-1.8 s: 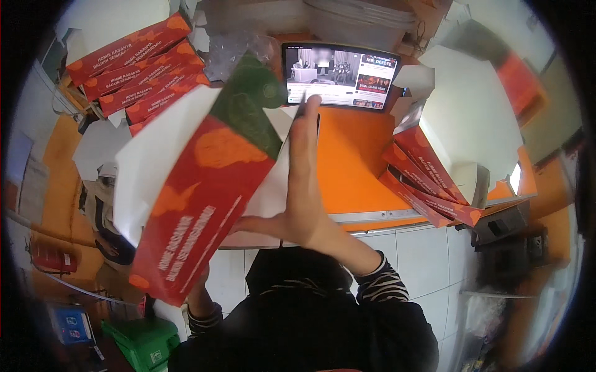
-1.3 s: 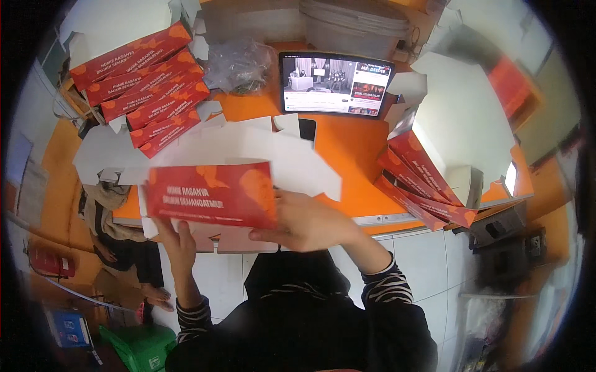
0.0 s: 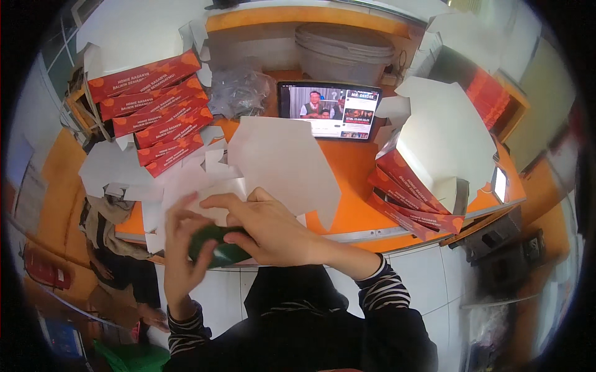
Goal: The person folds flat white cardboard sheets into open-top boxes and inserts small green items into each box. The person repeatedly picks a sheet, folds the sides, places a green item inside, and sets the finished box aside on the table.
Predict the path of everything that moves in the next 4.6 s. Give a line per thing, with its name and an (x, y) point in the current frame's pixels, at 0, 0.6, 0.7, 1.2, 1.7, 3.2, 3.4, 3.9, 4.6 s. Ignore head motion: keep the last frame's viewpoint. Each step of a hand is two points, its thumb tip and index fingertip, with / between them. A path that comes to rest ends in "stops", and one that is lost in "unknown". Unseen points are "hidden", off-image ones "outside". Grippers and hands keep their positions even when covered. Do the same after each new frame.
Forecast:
red and white cardboard box: (256, 181) (226, 206) (233, 189) (203, 200) (328, 177) (439, 149) stops
left hand: (211, 242)/(209, 225) (175, 228)/(174, 239) (168, 229)/(170, 240) (175, 255)/(178, 266) (229, 252)/(224, 229) (134, 78)/(136, 41) (112, 93)/(114, 63) unknown
right hand: (230, 238)/(204, 206) (244, 213)/(249, 185) (245, 211)/(255, 182) (220, 262)/(208, 229) (361, 234)/(362, 206) (421, 332)/outside (407, 319)/(318, 348) (358, 227)/(357, 220) (322, 213)/(334, 221)

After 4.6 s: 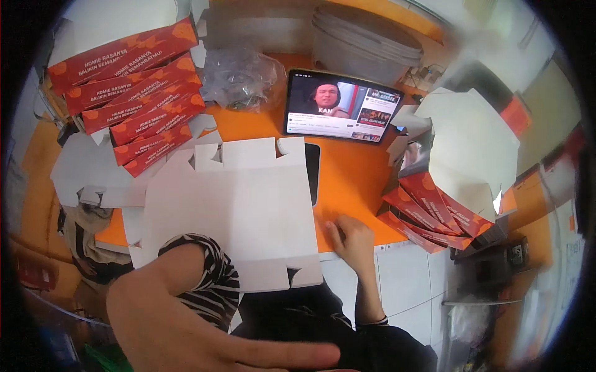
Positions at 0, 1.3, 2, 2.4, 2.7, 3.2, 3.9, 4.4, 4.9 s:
red and white cardboard box: (233, 212) (233, 212) (233, 212) (233, 212) (233, 212) (233, 212) (231, 215) (228, 214) (218, 220)
left hand: outside (221, 261)/outside (225, 307)/outside outside outside/(230, 366) outside (244, 277)/(247, 259) (190, 230)/(194, 231) (200, 247)/(200, 246)
right hand: (329, 224)/(341, 232) (327, 225)/(339, 233) (327, 225)/(339, 232) (345, 226)/(345, 220) (401, 234)/(421, 210) (399, 241)/(411, 225) (310, 290)/(311, 272) (267, 270)/(272, 258) (245, 254)/(251, 238)

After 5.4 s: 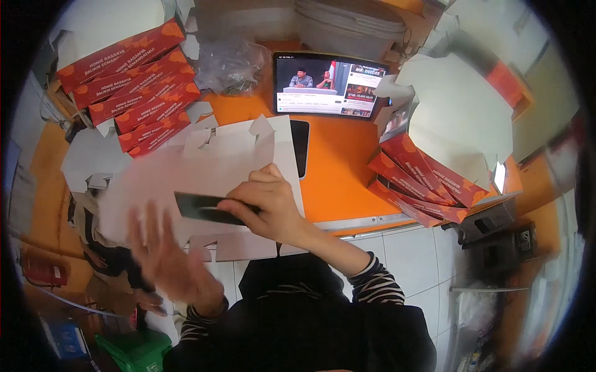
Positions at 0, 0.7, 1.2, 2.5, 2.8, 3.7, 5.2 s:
red and white cardboard box: (196, 186) (192, 207) (205, 209) (248, 180) (241, 187) (214, 195) (470, 119)
left hand: (184, 245)/(158, 228) (184, 239)/(166, 224) (220, 262)/(200, 251) (187, 250)/(159, 218) (155, 258)/(151, 257) (168, 232)/(170, 240) (383, 145)/(398, 148)
right hand: (226, 208)/(232, 200) (228, 259)/(233, 255) (228, 285)/(223, 266) (244, 250)/(220, 209) (227, 241)/(209, 210) (215, 248)/(191, 231) (478, 208)/(523, 211)

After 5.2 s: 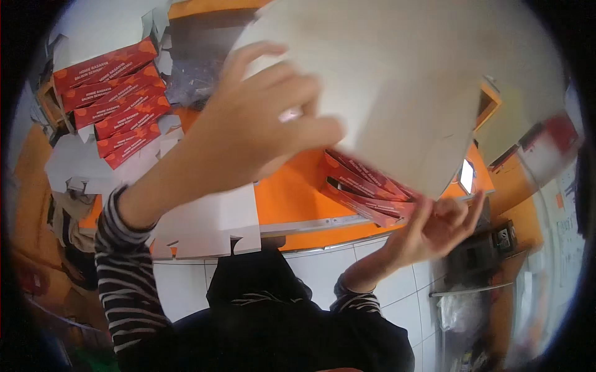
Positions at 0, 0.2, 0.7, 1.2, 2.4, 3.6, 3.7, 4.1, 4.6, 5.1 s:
red and white cardboard box: (391, 102) (414, 91) (405, 121) stops
red and white cardboard box: (200, 214) (200, 214) (200, 214) (181, 193) (173, 191) (155, 198) (159, 198) (176, 205) (156, 195) (163, 212)
left hand: (302, 135)/(316, 135) (380, 116)/(392, 118) (288, 209)/(309, 178) (211, 270)/(215, 238) (152, 223)/(149, 216) (121, 233)/(105, 211) (142, 223)/(129, 199) (168, 244)/(162, 227) (159, 255)/(129, 236) (146, 269)/(134, 254)
right hand: (421, 192)/(475, 190) (447, 254)/(474, 245) (271, 241)/(277, 221) (246, 249)/(248, 239) (174, 248)/(172, 233) (192, 218)/(201, 223) (188, 226)/(199, 229) (181, 241)/(192, 237) (176, 279)/(168, 195) (201, 244)/(196, 160)

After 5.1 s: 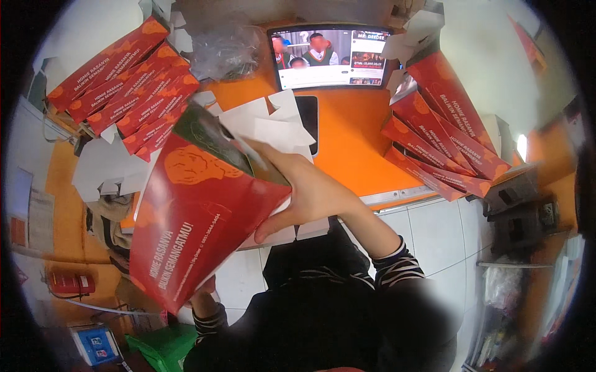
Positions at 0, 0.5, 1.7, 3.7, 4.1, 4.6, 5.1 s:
red and white cardboard box: (210, 200) (254, 166) (241, 174) (379, 145) hidden (506, 83) (506, 83)
left hand: (197, 257)/(183, 243) (191, 246)/(128, 207) (178, 235)/(148, 215) (239, 220)/(227, 201) (485, 90)/(481, 80) (416, 131)/(429, 87) (251, 247)/(259, 205)
right hand: (260, 240)/(242, 140) (253, 231)/(223, 197) (217, 226)/(194, 198) (391, 200)/(409, 157) (549, 234)/(565, 237) (512, 194)/(520, 177) (454, 173)/(457, 158)

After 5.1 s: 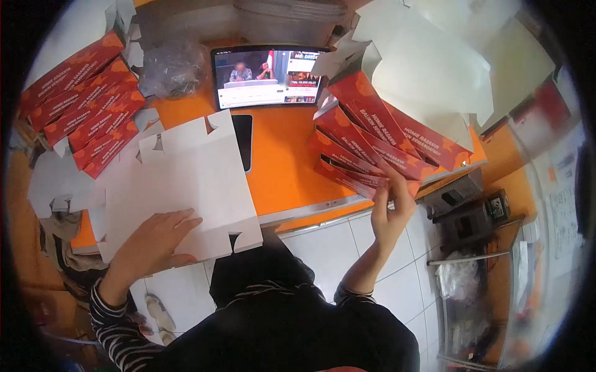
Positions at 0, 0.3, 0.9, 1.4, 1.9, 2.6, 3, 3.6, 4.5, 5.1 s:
red and white cardboard box: (182, 195) (182, 195) (183, 190) (167, 191) (154, 209) (152, 216) (173, 202) (152, 210) (193, 185) (190, 196)
left hand: (194, 262)/(198, 220) (204, 263)/(205, 232) (188, 232)/(186, 223) (147, 212)/(144, 205) (159, 225)/(158, 222) (140, 240)/(123, 223) (173, 254)/(162, 230) (162, 277)/(125, 258) (148, 255)/(123, 234) (143, 265)/(129, 269)
right hand: (384, 180)/(386, 166) (375, 192)/(371, 178) (258, 247)/(252, 214) (203, 243)/(196, 214) (178, 219)/(175, 202) (186, 233)/(189, 229) (185, 251)/(186, 245) (186, 253)/(228, 114) (194, 252)/(168, 216) (171, 246)/(143, 221)

